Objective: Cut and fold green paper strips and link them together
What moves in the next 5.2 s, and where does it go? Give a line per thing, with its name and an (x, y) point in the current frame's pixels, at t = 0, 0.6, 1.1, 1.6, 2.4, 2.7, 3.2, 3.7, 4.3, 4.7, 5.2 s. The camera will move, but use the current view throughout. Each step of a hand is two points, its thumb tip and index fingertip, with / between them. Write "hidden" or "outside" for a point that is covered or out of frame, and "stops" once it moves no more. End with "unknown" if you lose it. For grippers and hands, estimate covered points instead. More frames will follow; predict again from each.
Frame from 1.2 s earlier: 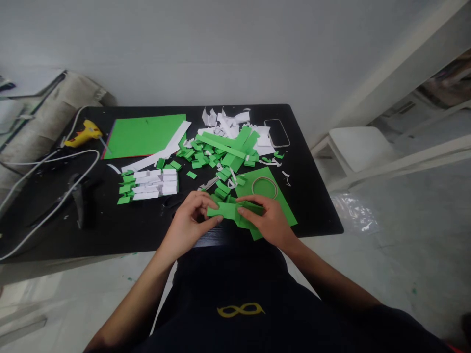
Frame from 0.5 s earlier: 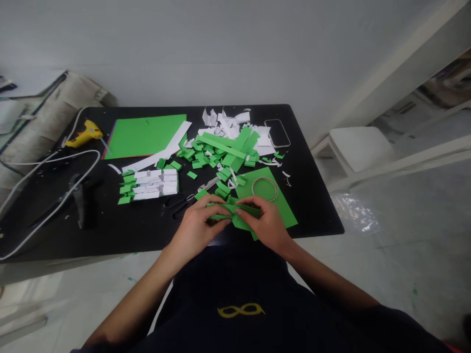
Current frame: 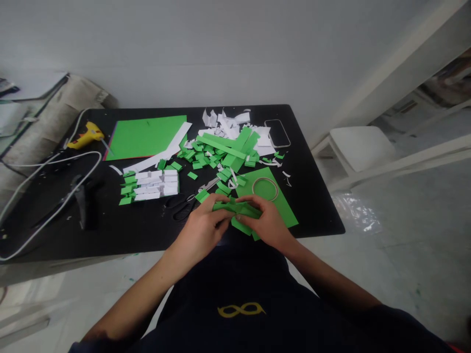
left hand: (228, 216)/(237, 219) (226, 219)/(237, 217) (226, 219)/(237, 217) (226, 218)/(237, 217) (229, 211)/(230, 205) (229, 212)/(230, 207) (230, 212)/(230, 209) stops
right hand: (238, 216)/(235, 202) (238, 214)/(236, 202) (240, 213)/(236, 201) (237, 212)/(238, 201) (237, 211)/(245, 205) (236, 213)/(236, 206) (235, 215)/(234, 208) stops

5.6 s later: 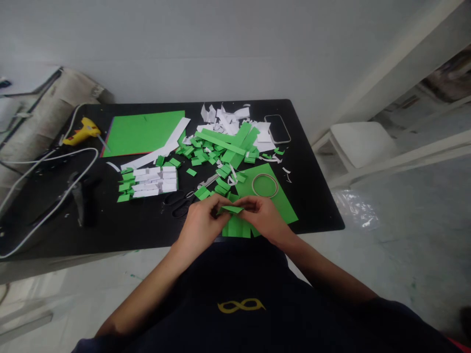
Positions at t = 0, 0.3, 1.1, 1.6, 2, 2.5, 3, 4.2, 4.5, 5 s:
left hand: (225, 213)/(231, 208) (227, 212)/(230, 204) (227, 216)/(226, 210) (228, 217)/(225, 216) (225, 216)/(225, 217) (230, 215)/(226, 211) (227, 214)/(227, 211) (226, 207)/(226, 204) stops
right hand: (232, 211)/(232, 206) (230, 212)/(233, 204) (243, 208)/(234, 203) (245, 203)/(239, 205) (245, 212)/(241, 218) (246, 208)/(244, 213) (246, 203)/(241, 203) (245, 212)/(237, 217) (250, 211)/(238, 216) (250, 208)/(241, 213)

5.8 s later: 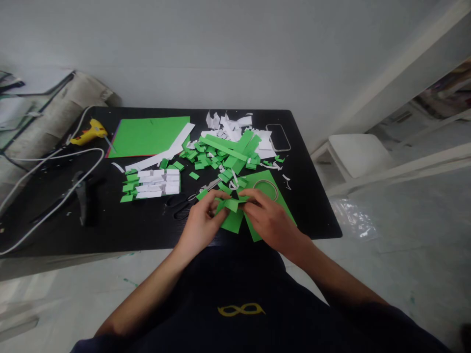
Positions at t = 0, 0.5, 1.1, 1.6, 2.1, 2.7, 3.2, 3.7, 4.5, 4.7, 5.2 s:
right hand: (247, 206)/(237, 213) (245, 211)/(236, 215) (249, 212)/(236, 213) (249, 213)/(232, 207) (235, 205)/(235, 192) (237, 206)/(233, 200) (236, 208)/(230, 199) stops

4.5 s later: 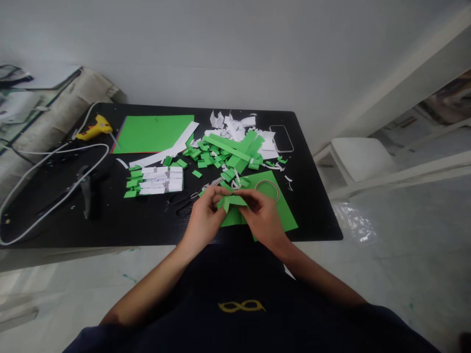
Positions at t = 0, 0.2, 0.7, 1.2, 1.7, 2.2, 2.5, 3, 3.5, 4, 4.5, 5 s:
creased green paper piece: (234, 207) (235, 207) (235, 207) (235, 206) (236, 207) (236, 214) (237, 218) (236, 216) (235, 215) (235, 215) (235, 216) (235, 219)
left hand: (232, 204)/(229, 196) (231, 205)/(231, 196) (233, 204)/(231, 196) (232, 203)/(230, 195) (227, 207)/(232, 197) (232, 205)/(232, 202) (231, 208)/(236, 207) (223, 211)/(228, 198) (229, 209)/(230, 207) stops
right hand: (237, 205)/(233, 193) (235, 204)/(234, 195) (237, 205)/(234, 195) (236, 201)/(233, 195) (237, 200)/(240, 196) (238, 206)/(236, 200) (250, 203)/(240, 201) (241, 208)/(242, 201) (239, 209)/(237, 207) stops

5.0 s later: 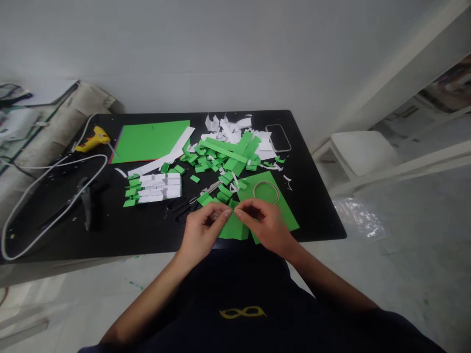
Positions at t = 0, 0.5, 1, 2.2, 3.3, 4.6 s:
creased green paper piece: (234, 224) (232, 221) (232, 217) (228, 216) (227, 217) (230, 214)
left hand: (229, 211)/(230, 214) (227, 209)/(228, 212) (225, 208)/(227, 211) (225, 209)/(220, 199) (220, 212)/(227, 214) (227, 214)/(224, 200)

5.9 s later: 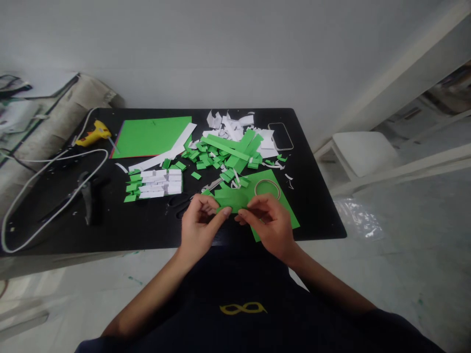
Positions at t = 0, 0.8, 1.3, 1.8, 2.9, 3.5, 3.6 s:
creased green paper piece: (232, 200) (233, 199) (233, 199) (235, 204) (233, 209) stops
left hand: (228, 209)/(216, 209) (226, 208)/(222, 210) (231, 210)/(228, 205) (235, 214)/(222, 203) (231, 213)/(225, 197) (228, 210)/(230, 205) (227, 210)/(230, 208)
right hand: (238, 212)/(249, 209) (241, 208)/(245, 206) (239, 207)/(244, 206) (238, 212)/(244, 198) (237, 211)/(245, 203) (237, 211)/(246, 209) (238, 211)/(244, 210)

